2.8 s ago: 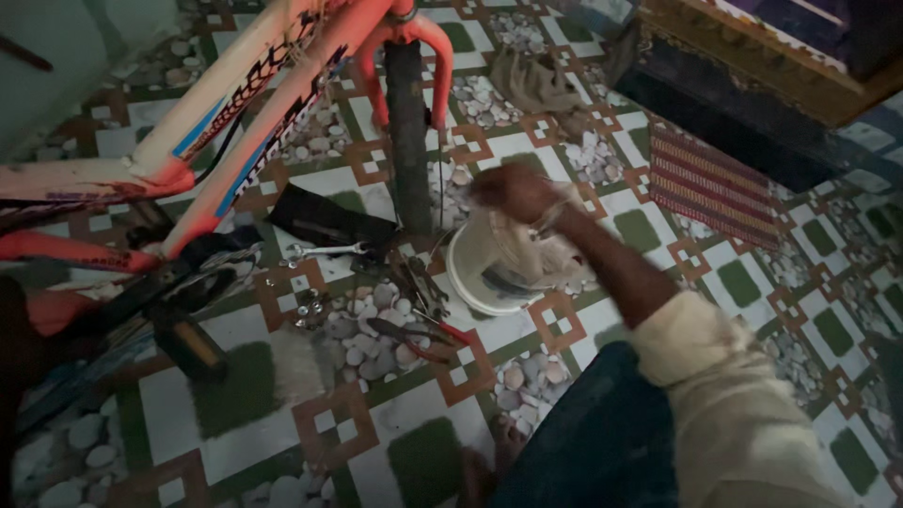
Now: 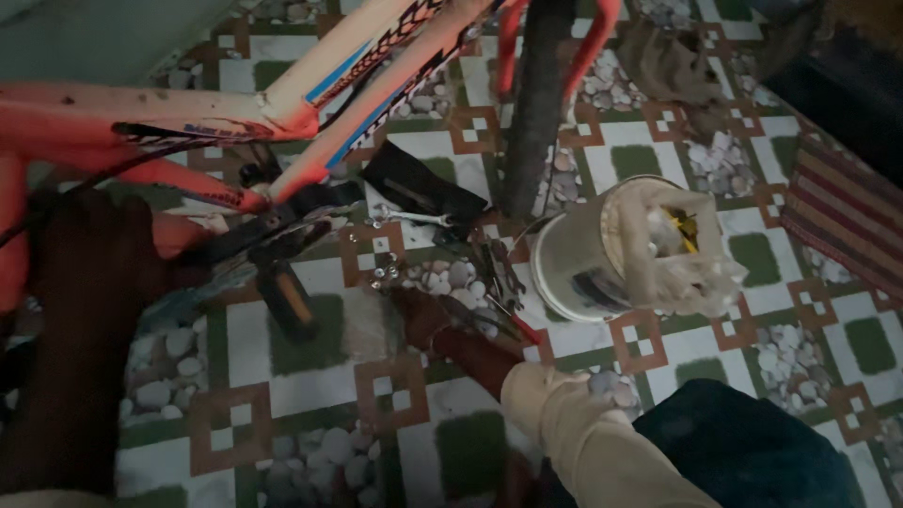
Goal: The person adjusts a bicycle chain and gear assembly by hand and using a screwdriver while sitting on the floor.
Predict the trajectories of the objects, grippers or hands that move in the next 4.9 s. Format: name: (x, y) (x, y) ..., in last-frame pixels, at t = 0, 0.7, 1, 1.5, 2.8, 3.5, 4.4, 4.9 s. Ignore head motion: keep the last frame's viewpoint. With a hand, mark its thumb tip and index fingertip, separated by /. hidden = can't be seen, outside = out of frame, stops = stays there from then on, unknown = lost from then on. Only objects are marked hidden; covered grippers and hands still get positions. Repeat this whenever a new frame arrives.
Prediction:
left hand: (197, 259)/(114, 229) (191, 285)/(118, 232) (190, 277)/(120, 245) (186, 268)/(134, 226) (182, 271)/(128, 231) (190, 275)/(122, 226) (191, 283)/(123, 238) (184, 252)/(133, 225)
right hand: (401, 322)/(395, 308) (414, 281)/(409, 272) (386, 250)/(393, 252) (288, 222)/(276, 219) (277, 218)/(252, 214) (297, 228)/(263, 211) (277, 217)/(278, 212) (280, 232)/(262, 220)

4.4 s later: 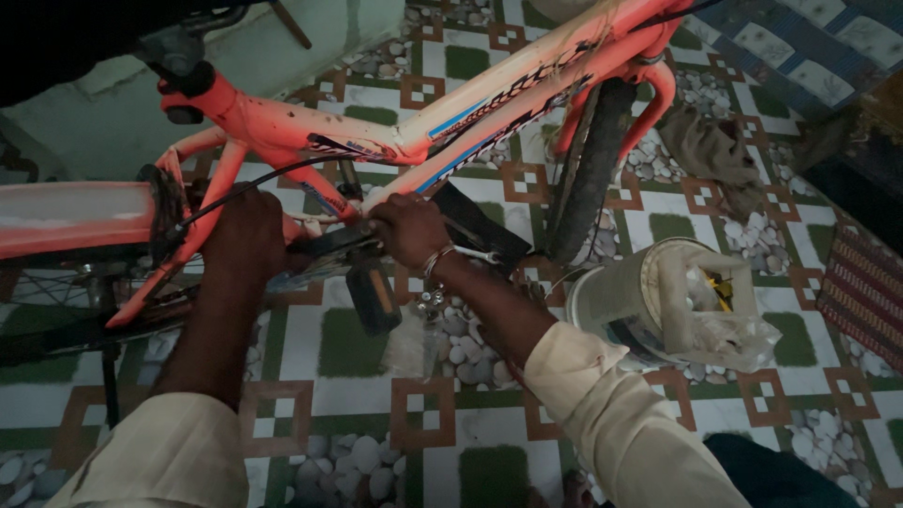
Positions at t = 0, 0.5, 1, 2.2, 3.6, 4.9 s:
red-handled screwdriver: hidden hidden hidden (526, 343) (535, 353) (340, 227)
left hand: (300, 269)/(262, 225) (295, 246)/(264, 218) (304, 262)/(265, 221) (301, 269)/(279, 236) (304, 268)/(273, 234) (318, 255)/(277, 224)
right hand: (375, 225)/(375, 221) (377, 236)/(367, 224) (420, 232)/(419, 221) (524, 340)/(537, 315) (546, 374)/(546, 369) (369, 248)/(366, 226)

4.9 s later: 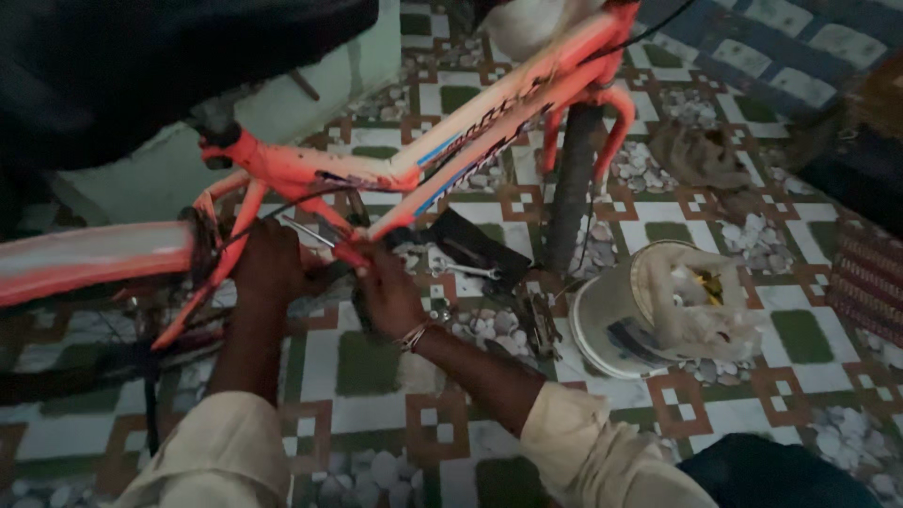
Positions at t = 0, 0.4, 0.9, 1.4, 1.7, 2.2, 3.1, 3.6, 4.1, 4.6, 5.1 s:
red-handled screwdriver: (339, 250) (332, 298) (395, 311) (403, 286) (411, 280) (426, 310) (429, 282) (432, 290) (436, 274) (421, 219) (393, 219)
metal screwdriver shaft: (306, 231) (310, 279) (347, 272) (382, 266) (392, 255) (395, 265) (401, 285) (389, 297) (404, 293) (378, 233) (365, 241)
left hand: (321, 278)/(282, 252) (296, 259)/(271, 241) (304, 272)/(282, 248) (304, 264)/(296, 245) (373, 262)/(364, 254) (344, 261)/(345, 243) (375, 302)/(382, 288) (353, 319)/(357, 307) (395, 309)/(394, 294) (355, 254)/(359, 238) (352, 259)/(358, 241)
right hand: (365, 268)/(362, 248) (343, 312)/(340, 294) (401, 318)/(395, 300) (415, 305)/(410, 291) (422, 296)/(414, 283) (430, 317)/(424, 297) (441, 295)/(432, 275) (449, 298)/(442, 280) (447, 275)/(451, 258) (417, 231)/(421, 202) (393, 227)/(392, 197)

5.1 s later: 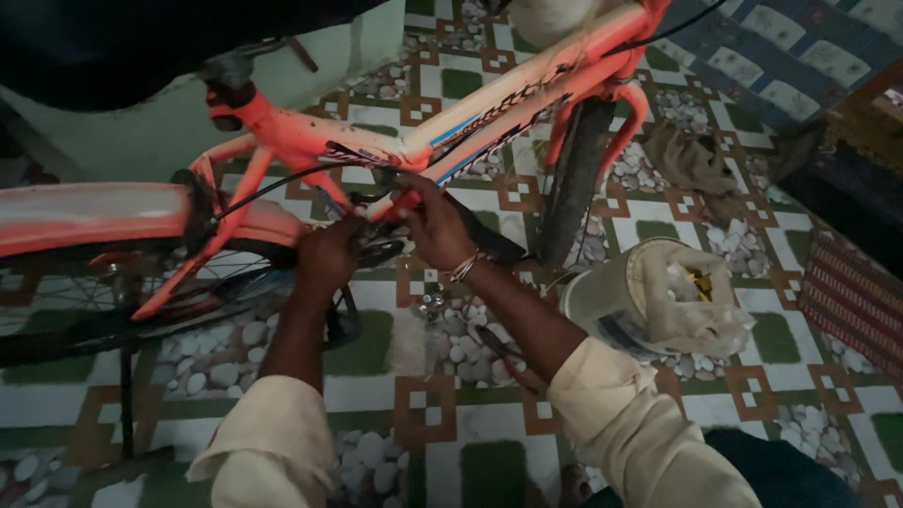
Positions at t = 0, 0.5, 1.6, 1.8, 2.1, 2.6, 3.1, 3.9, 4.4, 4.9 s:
red-handled screwdriver: (405, 202) (396, 204) (391, 206) (388, 206) (379, 209) (381, 206) (412, 189) (407, 243) (381, 248) (385, 247)
right hand: (404, 210)/(405, 179) (398, 211)/(397, 181) (389, 216)/(387, 177) (382, 218)/(380, 177) (386, 215)/(382, 183) (385, 224)/(383, 186) (408, 207)/(411, 170) (403, 253)/(394, 233) (380, 248)/(375, 228) (379, 244)/(377, 227)

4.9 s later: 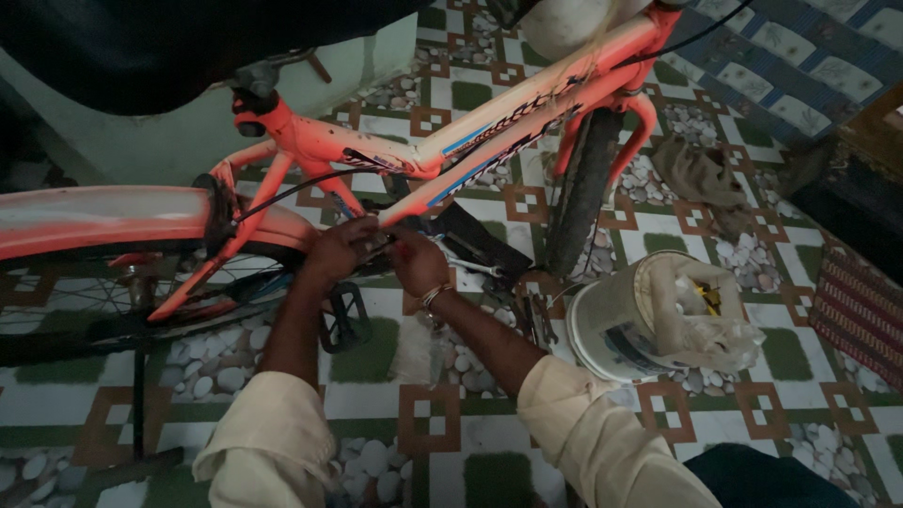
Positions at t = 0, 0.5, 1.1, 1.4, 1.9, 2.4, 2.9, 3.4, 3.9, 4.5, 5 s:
red-handled screwdriver: (397, 250) (428, 261) (445, 222) (446, 230) (441, 272) (454, 360) (454, 355) (454, 355) (450, 351) (436, 332) (393, 280)
metal screwdriver shaft: hidden (400, 246) (402, 230) (402, 239) (416, 307) (425, 356) (425, 353) (425, 353) (424, 350) (404, 303) (382, 250)
left hand: (372, 245)/(374, 223) (371, 240)/(375, 226) (368, 242)/(373, 222) (377, 243)/(378, 226) (378, 243)/(378, 230) (378, 245)/(379, 229) (373, 241)/(373, 226) (373, 245)/(377, 225) (375, 244)/(379, 226) (384, 256)/(382, 235) (383, 255)/(370, 252)
right hand: (390, 247)/(388, 230) (421, 258)/(423, 246) (455, 219)/(464, 209) (454, 229)/(463, 219) (450, 265)/(459, 267) (462, 357)/(470, 357) (474, 363)/(478, 353) (427, 308)/(425, 290) (444, 349)/(447, 338) (438, 343)/(437, 324) (397, 302)/(399, 274)

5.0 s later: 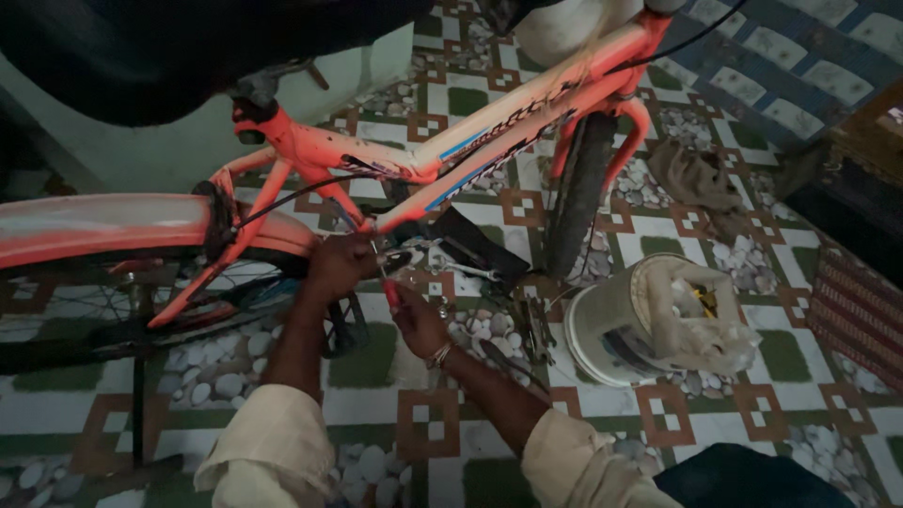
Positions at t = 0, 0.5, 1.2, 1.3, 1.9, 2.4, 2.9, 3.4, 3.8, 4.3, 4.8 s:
red-handled screwdriver: (389, 288) (382, 308) (403, 377) (409, 347) (412, 228) (396, 219) (389, 216) (412, 221) (405, 219) (387, 228) (395, 229)
metal screwdriver shaft: (378, 258) (376, 266) (374, 288) (374, 289) (368, 292) (375, 289) (373, 295) (381, 291) (383, 292) (376, 297) (375, 301)
right hand: (394, 309)/(396, 281) (387, 320)/(378, 319) (405, 397)/(406, 392) (415, 360)/(415, 349) (421, 226)/(429, 202) (402, 219)/(411, 193) (384, 242)/(396, 193) (402, 239)/(423, 199) (401, 232)/(426, 197) (385, 255)/(396, 202) (385, 253)/(404, 201)

